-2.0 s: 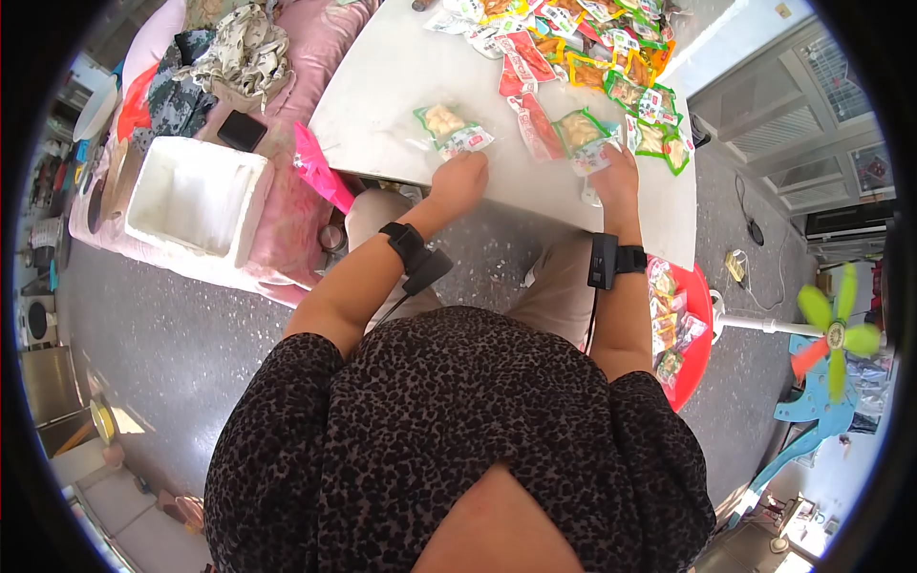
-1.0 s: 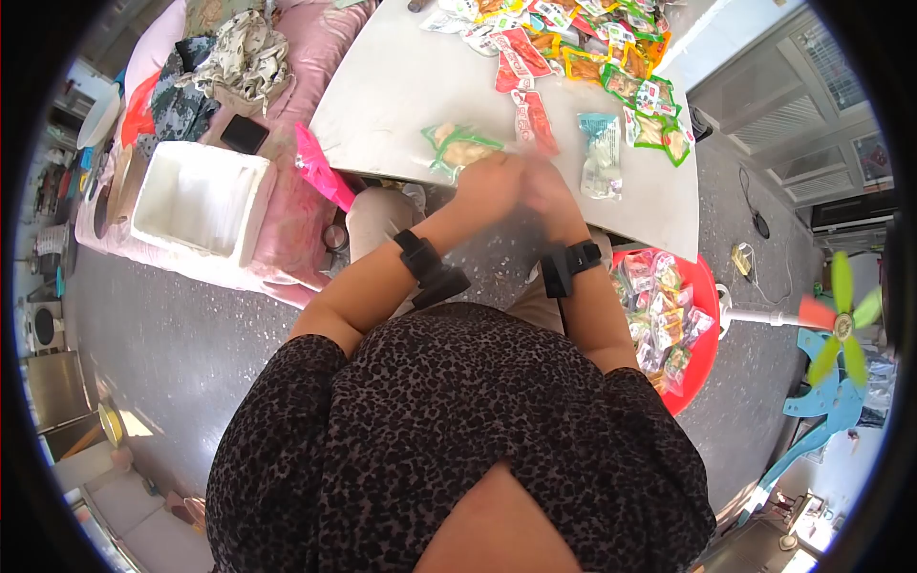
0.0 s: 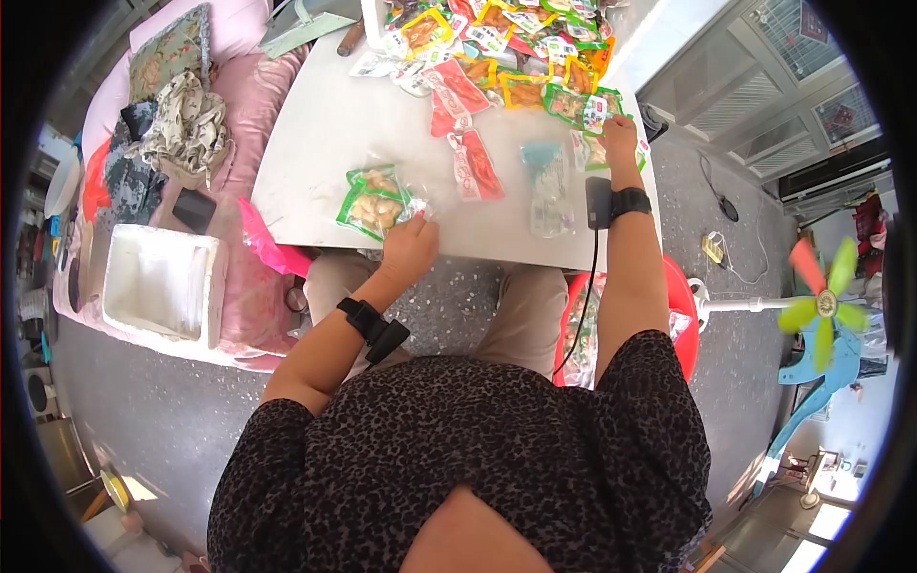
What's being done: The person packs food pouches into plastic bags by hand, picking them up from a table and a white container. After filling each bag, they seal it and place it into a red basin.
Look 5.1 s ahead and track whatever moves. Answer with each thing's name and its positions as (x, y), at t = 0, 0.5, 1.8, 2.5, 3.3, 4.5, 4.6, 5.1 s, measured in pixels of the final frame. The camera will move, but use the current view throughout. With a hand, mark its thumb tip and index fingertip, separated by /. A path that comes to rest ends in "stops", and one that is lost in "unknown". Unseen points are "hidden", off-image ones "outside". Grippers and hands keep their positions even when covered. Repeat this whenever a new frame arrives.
clear zip bag with green pouches: (381, 202) (382, 200) (378, 207) (371, 220) (381, 222) (366, 216) stops
green-edged snack pouch: (374, 213) (374, 211) (373, 211) (360, 225) (364, 228) (347, 231) stops
green-edged snack pouch: (603, 112) (601, 106) (451, 210) (469, 244) (413, 218) (378, 214) (374, 212) (382, 212)
left hand: (431, 236)/(429, 238) (432, 239)/(433, 234) (431, 232)/(428, 229) (422, 225)/(417, 221) (431, 254)/(427, 251) (417, 241)/(416, 236) (416, 241)/(418, 233) (398, 274)/(403, 261)
right hand: (602, 121)/(606, 118) (579, 117)/(583, 112) (470, 209)/(471, 197) (495, 234)/(493, 224) (449, 241)/(447, 231) (407, 218)/(402, 219) (407, 218)/(402, 218) (423, 221)/(414, 220)

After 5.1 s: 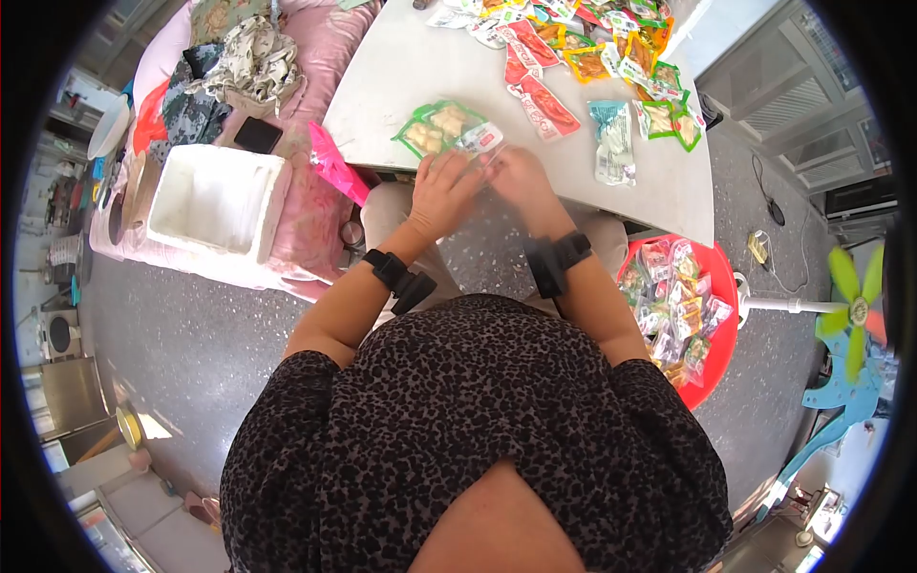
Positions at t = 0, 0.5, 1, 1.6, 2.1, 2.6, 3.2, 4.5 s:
clear zip bag with green pouches: (447, 133) (467, 140) (534, 203) (583, 278) (696, 334) (667, 326) (663, 273) hidden
green-edged snack pouch: (424, 139) (449, 159) hidden hidden hidden hidden hidden hidden
green-edged snack pouch: (463, 127) (476, 145) hidden hidden hidden hidden hidden hidden
left hand: (470, 189)/(478, 174) (454, 105)/(458, 108) (492, 178)/(497, 173) (585, 252)/(589, 253) (501, 231)/(499, 234) (478, 244)/(479, 243) (475, 243)/(475, 242) (237, 209)/(225, 209)
right hand: (497, 147)/(488, 146) (536, 130)/(547, 105) (564, 190)/(566, 191) (608, 288)/(605, 279) (706, 341)/(705, 342) (680, 336)/(680, 338) (662, 291)/(660, 291) (564, 238)/(567, 229)

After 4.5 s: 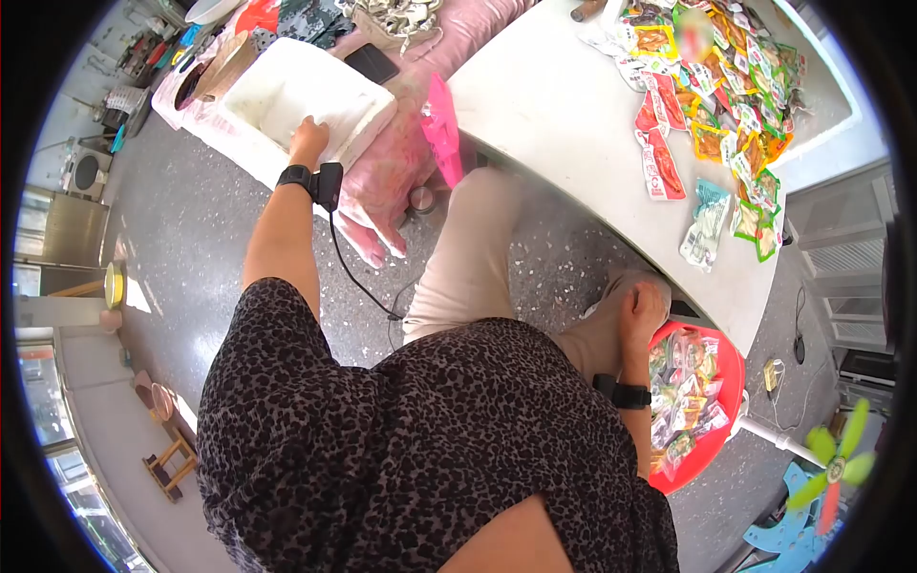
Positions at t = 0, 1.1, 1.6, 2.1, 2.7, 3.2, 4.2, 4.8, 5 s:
clear zip bag: (307, 120) (533, 160) (571, 170) (570, 173) (572, 167) (572, 147) (563, 139) stops
red snack pouch: (659, 165) (659, 165) (659, 165) (659, 165) (659, 165) (659, 165) (636, 168) (641, 177) (642, 193)
left hand: (323, 124)/(310, 119) (535, 158)/(531, 157) (582, 206)/(579, 209) (588, 209)/(589, 216) (581, 184)/(577, 180) (580, 172)/(578, 166) stops
right hand: (632, 294)/(639, 287) (615, 249)/(618, 243) (598, 201)/(586, 199) (610, 199)/(590, 197) (604, 200)/(598, 200) (603, 180)/(599, 181) (666, 154)/(685, 150) (665, 181)/(667, 184) (668, 195)/(671, 196)

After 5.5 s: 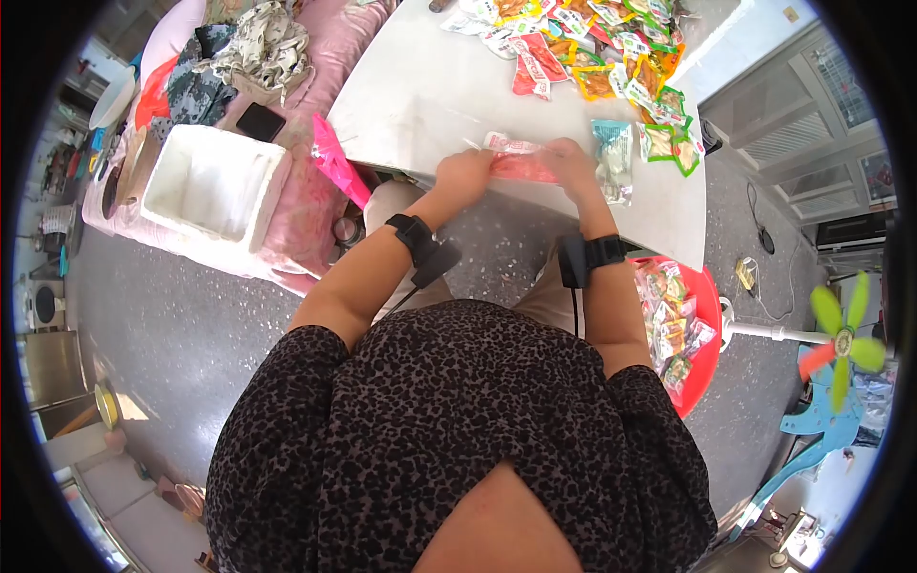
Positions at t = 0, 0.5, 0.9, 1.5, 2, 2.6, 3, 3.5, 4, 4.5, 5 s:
red snack pouch: (521, 160) (463, 149) (442, 143) (442, 133) (441, 131) (441, 133) (442, 132) (439, 132) (439, 139) (422, 149) (422, 147)
red snack pouch: (542, 59) (542, 59) (542, 59) (542, 59) (537, 53) (548, 120) (544, 120) (562, 133) (497, 149) (444, 141) (441, 134)
red snack pouch: (526, 80) (526, 80) (526, 80) (526, 80) (524, 74) (525, 134) (524, 153) stops
left hand: (485, 167)/(484, 162) (504, 177)/(498, 168) (498, 170)/(493, 163) (481, 163)/(479, 159) (481, 165)/(480, 160) (482, 164)/(480, 162) (483, 163)/(479, 160) (487, 156)/(484, 155) (500, 152)/(493, 152) (496, 157)/(489, 158) (489, 155)/(484, 155)
right hand: (535, 153)/(543, 150) (512, 173)/(519, 164) (506, 165)/(503, 157) (554, 88)/(563, 85) (528, 75)/(545, 68) (546, 157)/(555, 152) (545, 113)/(569, 100) (586, 126)/(587, 125) (518, 168)/(514, 161) (480, 186)/(477, 181) (551, 153)/(573, 143)

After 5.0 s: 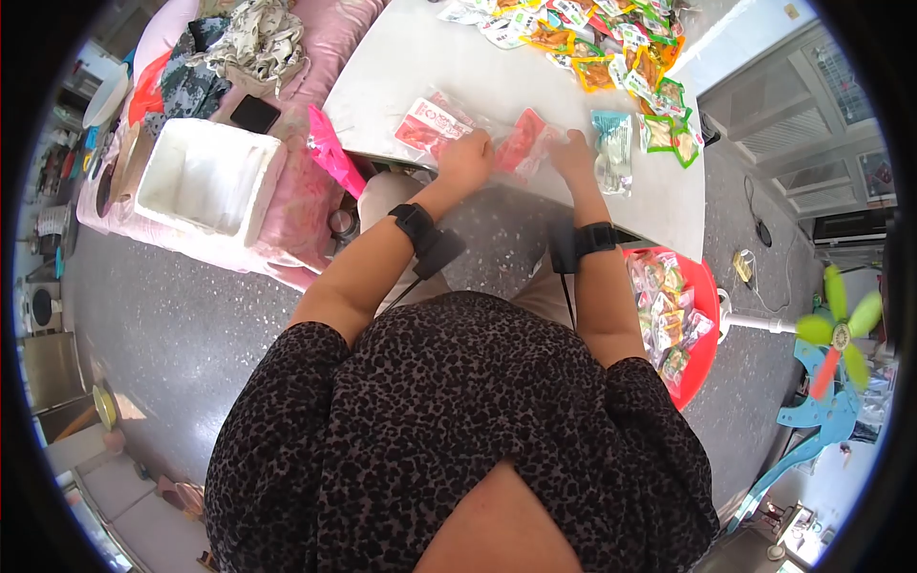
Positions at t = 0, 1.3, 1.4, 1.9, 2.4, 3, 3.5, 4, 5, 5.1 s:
clear zip bag: (443, 130) (451, 133) (448, 134) (447, 134) (445, 133) (475, 138) (496, 163) (520, 235) (663, 380) (656, 390)
red snack pouch: (526, 143) (507, 154) (477, 137) (458, 130) (453, 131) hidden hidden hidden hidden hidden
left hand: (488, 144)/(483, 144) (510, 163)/(502, 159) (508, 163)/(500, 159) (501, 163)/(497, 160) (481, 200)/(489, 178) (465, 135)/(471, 131) (462, 129)/(468, 129) (508, 203)/(518, 198) (470, 235)/(471, 236) (472, 236)/(472, 237)
right hand: (551, 143)/(573, 132) (519, 142)/(517, 135) (518, 145)/(520, 134) (505, 174)/(500, 162) (533, 168)/(537, 158) (549, 148)/(566, 114) (567, 167)/(566, 158) (557, 237)/(558, 227) (680, 388)/(676, 391) (673, 399)/(668, 401)

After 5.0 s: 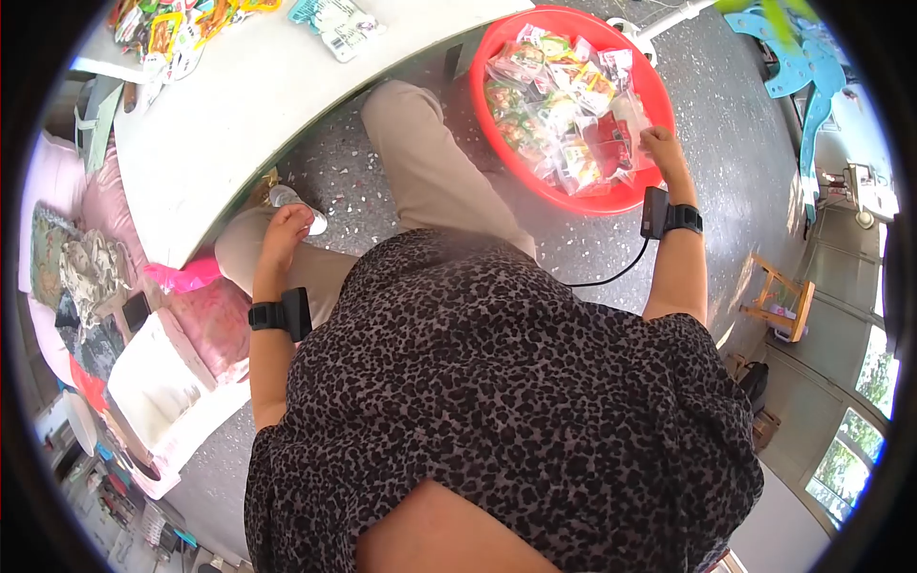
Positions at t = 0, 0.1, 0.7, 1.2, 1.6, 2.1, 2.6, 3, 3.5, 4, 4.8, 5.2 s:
clear zip bag: (616, 139) (623, 153) (616, 162) hidden hidden hidden hidden hidden hidden hidden hidden hidden
clear zip bag: hidden hidden hidden hidden hidden (163, 382) (124, 348) (190, 212) (221, 173) (207, 174) (198, 177) (188, 183)
left hand: (303, 212)/(308, 210) (304, 211)/(308, 210) (307, 212)/(310, 210) (270, 223)/(273, 220) (164, 320)/(161, 317) (170, 372)/(170, 376) (137, 360)/(141, 357) (188, 211)/(193, 210) (241, 167)/(237, 166) (255, 157)/(244, 149) (253, 152)/(250, 143) (229, 154)/(227, 153)
right hand: (641, 133)/(640, 139) (647, 148)/(645, 153) (600, 185)/(602, 187) (473, 110)/(470, 105) (374, 138)/(368, 122) (373, 133)/(367, 122) (372, 133)/(365, 124) (286, 144)/(285, 132) (250, 150)/(248, 141) (237, 141)/(236, 144) (230, 138)/(233, 146) (225, 139)/(225, 149)

